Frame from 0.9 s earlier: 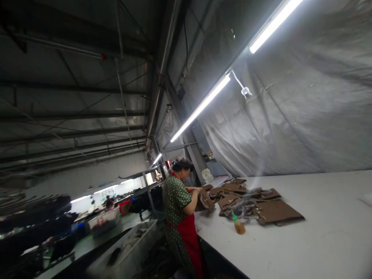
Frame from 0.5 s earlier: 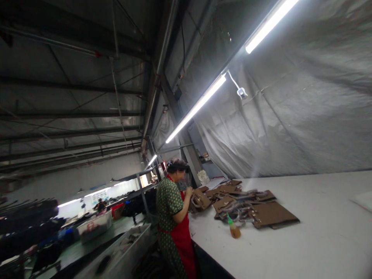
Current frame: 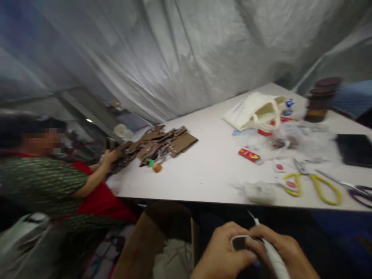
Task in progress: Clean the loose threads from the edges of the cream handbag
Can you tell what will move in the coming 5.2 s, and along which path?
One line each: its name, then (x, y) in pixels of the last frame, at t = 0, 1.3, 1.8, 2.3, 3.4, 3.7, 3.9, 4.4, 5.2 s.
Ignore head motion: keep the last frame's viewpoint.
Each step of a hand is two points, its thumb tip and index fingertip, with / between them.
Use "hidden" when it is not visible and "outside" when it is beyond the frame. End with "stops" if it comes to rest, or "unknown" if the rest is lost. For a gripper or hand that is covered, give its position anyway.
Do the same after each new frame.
cream handbag: (244, 252) hidden hidden (244, 224) (240, 231) (238, 231) stops
white-wrapped pointed metal tool: (272, 252) (306, 178) (293, 193) (292, 197) (274, 201) (272, 201) stops
right hand: (247, 244)/(249, 248) (292, 171)/(295, 171) (285, 186)/(286, 176) (287, 187)/(285, 179) (277, 193)/(261, 188) (277, 194)/(259, 189) (273, 193)/(258, 190) stops

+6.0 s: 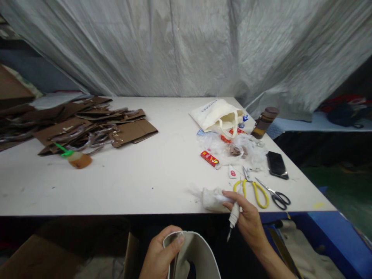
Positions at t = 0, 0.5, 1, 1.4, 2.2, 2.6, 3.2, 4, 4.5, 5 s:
cream handbag: (194, 257) (196, 255) (198, 254) (205, 261) (206, 265) (208, 278) outside (207, 273) (203, 271) (201, 275)
white-wrapped pointed metal tool: (235, 213) (244, 196) (248, 201) (251, 217) (237, 217) (246, 210) (234, 215) (251, 219) (238, 214) (235, 220)
right hand: (226, 202)/(225, 195) (244, 188)/(243, 185) (246, 192)/(246, 184) (230, 205)/(227, 205) (220, 208)/(218, 207) (228, 208)/(223, 215) (218, 216)/(216, 233) (229, 210)/(225, 216) (220, 205)/(218, 208) (216, 217)/(212, 226)

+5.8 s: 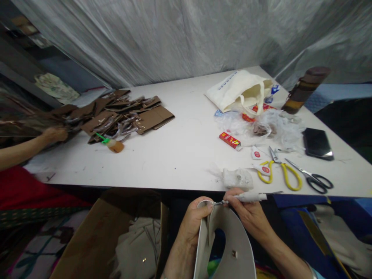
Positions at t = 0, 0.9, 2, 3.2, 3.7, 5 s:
cream handbag: (226, 242) (228, 256) outside outside (171, 275) outside
white-wrapped pointed metal tool: (249, 198) (268, 248) (246, 248) (293, 258) outside outside
left hand: (214, 204)/(211, 205) (212, 210)/(208, 211) (217, 235)/(211, 232) (120, 245)/(118, 234) (127, 263)/(124, 255) outside
right hand: (228, 195)/(226, 205) (237, 224)/(227, 210) (219, 237)/(222, 235) (257, 226)/(243, 219) outside outside

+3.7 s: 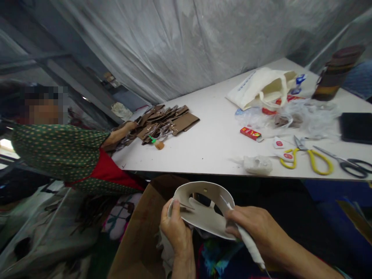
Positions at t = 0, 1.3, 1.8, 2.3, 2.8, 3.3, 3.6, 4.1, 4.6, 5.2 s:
cream handbag: (205, 211) (197, 218) (215, 224) (227, 213) (230, 214) (206, 205) (187, 204) (252, 208) (249, 203) (251, 210)
white-wrapped pointed metal tool: (249, 243) (250, 226) (256, 212) (250, 194) (248, 193) (267, 198) (302, 190) (286, 171) (279, 166) (289, 164)
left hand: (179, 200)/(176, 199) (158, 221)/(157, 218) (219, 221)/(229, 194) (229, 190)/(233, 182) (227, 186)/(229, 181) (199, 183)/(197, 187) (180, 176)/(178, 183) (251, 191)/(252, 194) (247, 188)/(249, 190) (252, 192)/(252, 193)
right hand: (231, 228)/(230, 227) (230, 214)/(229, 215) (232, 201)/(231, 196) (231, 183)/(233, 181) (230, 181)/(231, 180) (244, 178)/(246, 178) (282, 169)/(275, 161) (265, 164)/(263, 165) (261, 161)/(259, 164) (268, 163)/(264, 173)

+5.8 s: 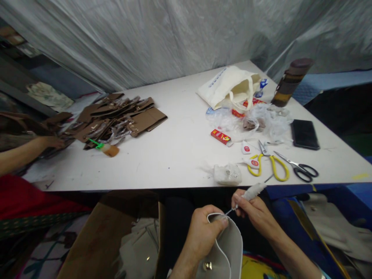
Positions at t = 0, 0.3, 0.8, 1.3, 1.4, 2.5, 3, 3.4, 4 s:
cream handbag: (224, 248) (227, 250) (219, 246) (209, 243) (208, 243) (211, 253) (210, 254) (209, 256) (213, 278)
white-wrapped pointed metal tool: (252, 193) (250, 193) (264, 200) (250, 185) (249, 186) (238, 195) (236, 197) (249, 241) (233, 244)
left hand: (226, 223)/(226, 221) (229, 224)/(227, 224) (221, 217)/(219, 217) (212, 212)/(207, 211) (211, 213)/(207, 211) (213, 220)/(210, 218) (213, 218)/(210, 215) (212, 219)/(209, 216) (212, 229)/(209, 229)
right hand: (234, 195)/(233, 209) (232, 194)/(237, 213) (241, 193)/(235, 203) (231, 178)/(229, 181) (230, 178)/(228, 181) (220, 198)/(221, 211) (219, 200)/(220, 212) (220, 233)/(224, 236) (212, 243)/(212, 230)

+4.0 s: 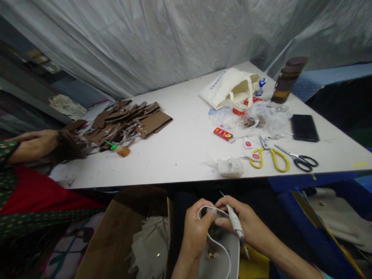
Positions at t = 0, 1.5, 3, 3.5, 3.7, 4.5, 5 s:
cream handbag: (219, 250) (221, 278) (216, 257) (214, 249) (214, 248) (215, 230) (214, 240)
white-wrapped pointed metal tool: (235, 222) (231, 239) (247, 222) (265, 203) (265, 203) (269, 187) (242, 212)
left hand: (217, 211)/(214, 212) (218, 236)/(213, 232) (212, 218)/(211, 217) (208, 212)/(209, 214) (209, 211)/(209, 215) (209, 210)/(210, 214) (212, 215)/(210, 215)
right hand: (216, 221)/(217, 212) (217, 229)/(220, 234) (228, 212)/(220, 206) (240, 190)/(232, 186) (238, 192)/(227, 188) (243, 180)/(239, 179) (224, 198)/(220, 196)

